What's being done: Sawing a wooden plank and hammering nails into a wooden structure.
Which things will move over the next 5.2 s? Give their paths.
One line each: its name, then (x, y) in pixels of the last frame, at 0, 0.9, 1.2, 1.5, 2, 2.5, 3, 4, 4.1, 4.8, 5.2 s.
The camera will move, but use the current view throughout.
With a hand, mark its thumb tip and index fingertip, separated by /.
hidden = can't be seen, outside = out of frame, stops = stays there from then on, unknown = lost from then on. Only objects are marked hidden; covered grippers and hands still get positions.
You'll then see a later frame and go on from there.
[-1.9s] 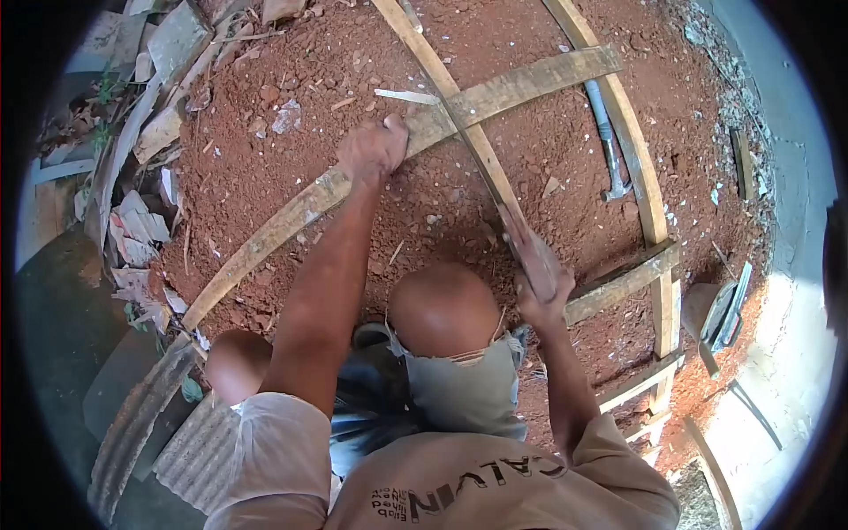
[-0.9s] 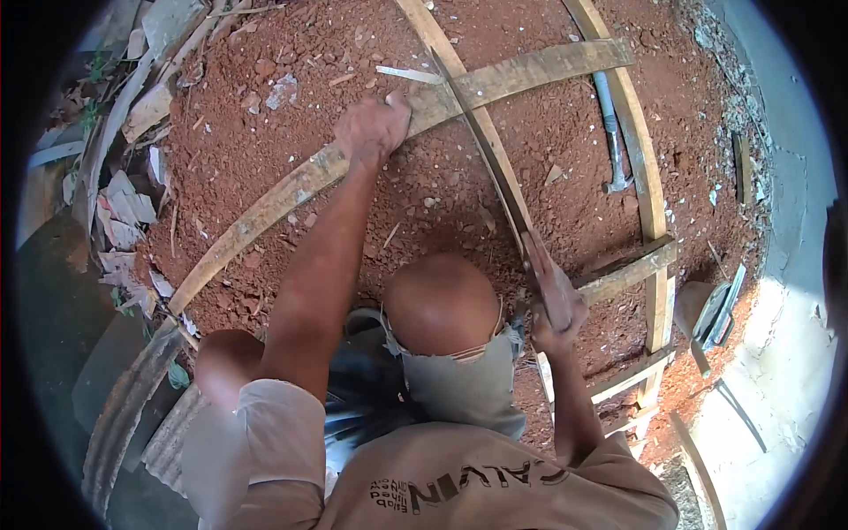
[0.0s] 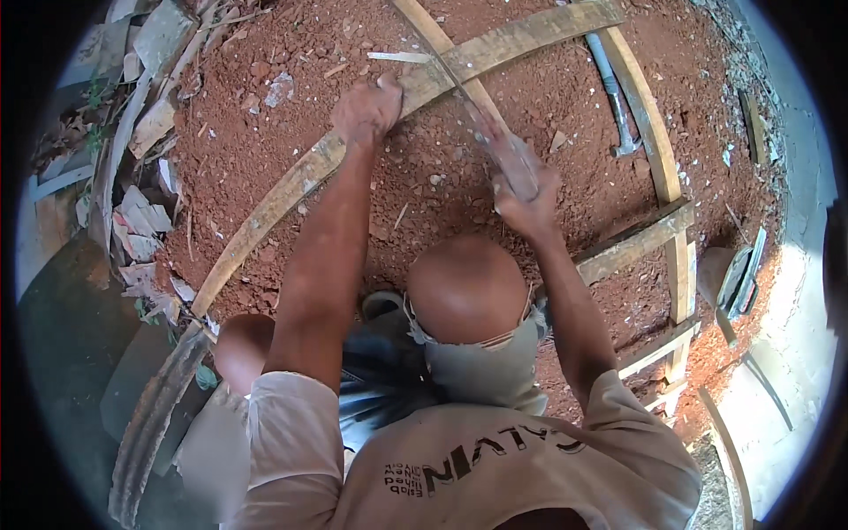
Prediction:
hand saw: (470, 109) (447, 69) (498, 156) (503, 159) (512, 177) (517, 186) (528, 199) (528, 211) (524, 192) (457, 85) (451, 73)
long weathered wooden plank: (325, 156) (346, 145) (323, 142) (325, 148) (333, 153) (367, 149) (376, 152) (358, 147) (354, 148) (348, 169) (345, 160)
left hand: (391, 82)/(374, 106) (384, 75)/(364, 99) (388, 79)/(373, 102) (385, 75)/(371, 96) (387, 75)/(370, 99) (384, 76)/(364, 95) (380, 77)/(356, 97) (380, 74)/(360, 96) stops
right hand: (508, 198)/(505, 159) (475, 135)/(476, 110) (526, 206)/(518, 163) (534, 235)/(530, 196) (541, 249)/(540, 213) (546, 264)/(549, 224) (552, 269)/(548, 226) (550, 253)/(547, 210) (547, 238)/(542, 196) (494, 163)/(491, 125) (493, 155)/(491, 116)

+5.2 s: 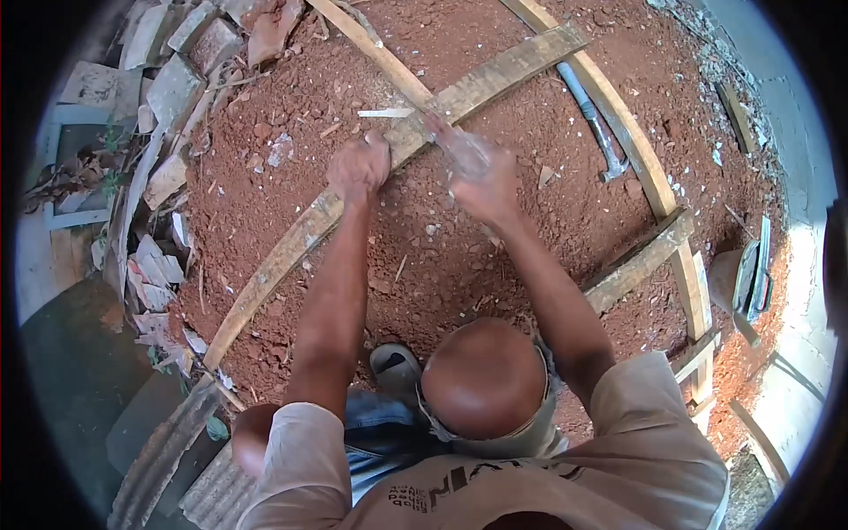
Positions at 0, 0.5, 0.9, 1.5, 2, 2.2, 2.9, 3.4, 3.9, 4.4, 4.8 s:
hand saw: (429, 122) (428, 124) (500, 220) (542, 216) (445, 224) (455, 230) (469, 240) stops
long weathered wooden plank: (329, 205) (329, 209) (324, 206) (311, 272) (432, 287) stops
wooden ladder: (639, 262) (639, 262) (639, 262) (639, 262) (639, 262) (639, 262) (638, 312) (650, 314) (665, 355) (648, 345) (649, 331)
left hand: (368, 133)/(358, 155) (373, 132)/(362, 155) (375, 136)/(363, 156) (386, 164)/(372, 183) (256, 174)/(254, 173) (286, 132)/(290, 132) (458, 81)/(445, 54) (437, 82)/(456, 67) (561, 184)/(531, 159) (619, 285)/(584, 256) (540, 220)/(520, 195)
right hand: (479, 197)/(472, 160) (481, 196)/(470, 157) (534, 269)/(521, 233) (588, 301)/(588, 271) (514, 280)/(508, 273) (516, 282)/(516, 262) (618, 345)/(627, 334) (607, 264)/(604, 261) (637, 353)/(636, 348) (653, 391)/(651, 382) (622, 364)/(625, 357)

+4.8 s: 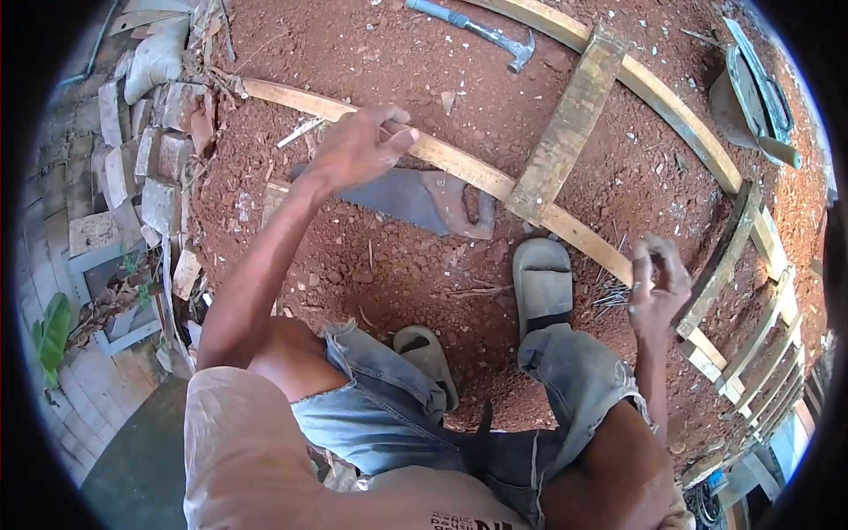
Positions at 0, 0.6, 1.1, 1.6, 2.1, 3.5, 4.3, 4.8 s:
hand saw: (408, 199) (398, 190) (377, 227) (380, 240) stops
long weathered wooden plank: (274, 205) (274, 205) (274, 205) (269, 303) (277, 297) (310, 114) (304, 101) (306, 103)
left hand: (423, 142)/(407, 133) (248, 511)/(242, 482) (224, 480)/(220, 454) (283, 307)/(256, 285) (285, 311)/(266, 292) (325, 102)/(296, 79) stops
right hand: (638, 258)/(640, 248) (475, 243)/(465, 211) (432, 310)/(430, 295) (440, 224)/(452, 227) (425, 201)/(429, 214) (464, 183)/(466, 194) (473, 190)/(475, 200) (472, 185)/(480, 194)

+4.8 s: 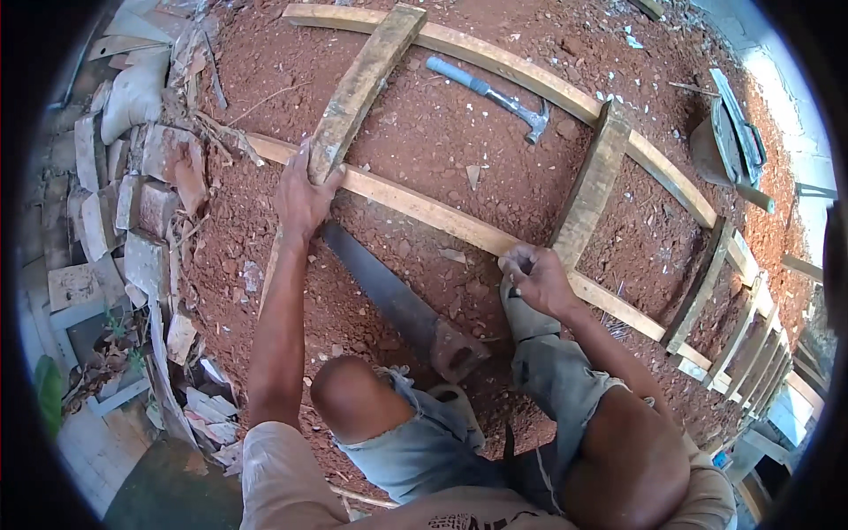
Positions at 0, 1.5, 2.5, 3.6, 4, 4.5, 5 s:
long weathered wooden plank: (321, 170) (320, 162) (330, 171) (334, 154) (325, 151) (325, 158) (335, 163)
bunch of nails: hidden hidden hidden hidden (611, 334) (614, 333) (606, 357)
left hand: (342, 168)/(309, 139) (341, 162)/(309, 157) (350, 172)/(316, 170) (356, 169)/(315, 161) (346, 169)/(303, 160) (349, 168)/(305, 161) (359, 168)/(317, 156)
right hand: (503, 261)/(508, 267) (536, 222)/(554, 200) (532, 221)/(539, 220) (619, 301)/(622, 300) (613, 330)/(613, 343) (613, 330)/(609, 340) (612, 352)/(607, 353)

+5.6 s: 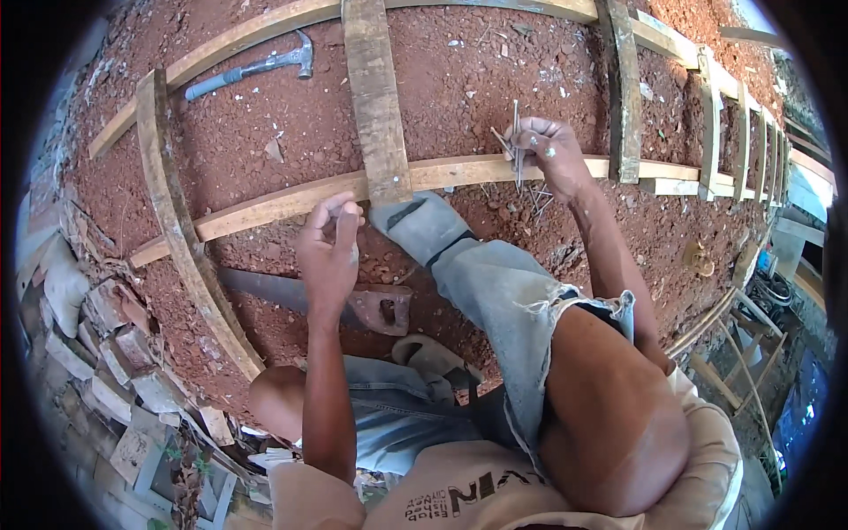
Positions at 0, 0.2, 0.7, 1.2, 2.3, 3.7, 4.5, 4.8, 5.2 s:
long weathered wooden plank: (183, 245) (183, 245) (183, 245) (183, 245) (183, 245) (179, 202) stops
claw hammer with blue grip: (254, 69) (254, 69) (254, 69) (254, 69) (277, 129) (190, 18) (148, 57) (146, 67) (200, 29)
bunch of nails: (514, 140) (462, 115) (441, 110) (441, 110) hidden hidden hidden hidden hidden
single nail: hidden hidden (469, 139) (298, 231) (176, 283) (141, 88) (146, 83) stops
left hand: (348, 204)/(348, 195) (381, 208)/(384, 201) (449, 173)/(440, 155) (300, 249)/(295, 236) (175, 276)/(181, 269) (141, 92)/(147, 93) (147, 86)/(148, 92) (144, 90)/(145, 87) (147, 86)/(149, 85)
right hand: (514, 136)/(507, 140) (468, 105)/(461, 113) (485, 131)/(474, 136) (420, 178)/(419, 192) (266, 158)/(272, 122) (206, 64)/(223, 61) (162, 71)/(196, 56) (158, 75)/(187, 56) (210, 50)/(254, 48)

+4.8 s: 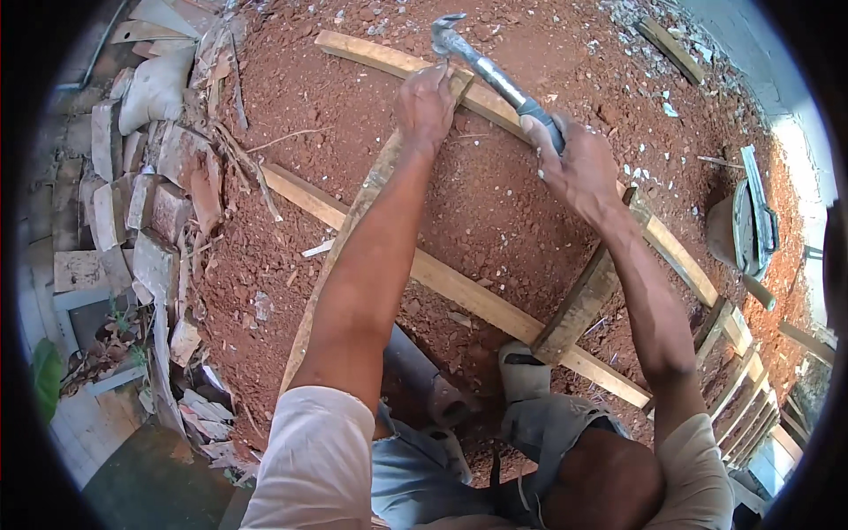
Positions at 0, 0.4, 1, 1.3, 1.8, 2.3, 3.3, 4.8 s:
long weathered wooden plank: (368, 192) (363, 188) (356, 210) (346, 208) (351, 207) (339, 216) (358, 236) (353, 243)
claw hammer with blue grip: (496, 79) (558, 125) (606, 232) (591, 239) (594, 239) (563, 206) (531, 103) (468, 74)
left hand: (444, 72)/(442, 68) (448, 71)/(444, 68) (384, 227)/(341, 203) (372, 223)/(334, 203) (373, 226)/(333, 203) (415, 111)/(374, 119) (387, 118)/(381, 147) (383, 114)/(382, 144)
right hand: (523, 126)/(539, 132) (567, 167)/(574, 191) (599, 269)/(590, 289) (587, 275)/(579, 295) (596, 271)/(585, 296) (570, 253)/(566, 267) (553, 146)/(561, 177) (503, 116)/(527, 128)

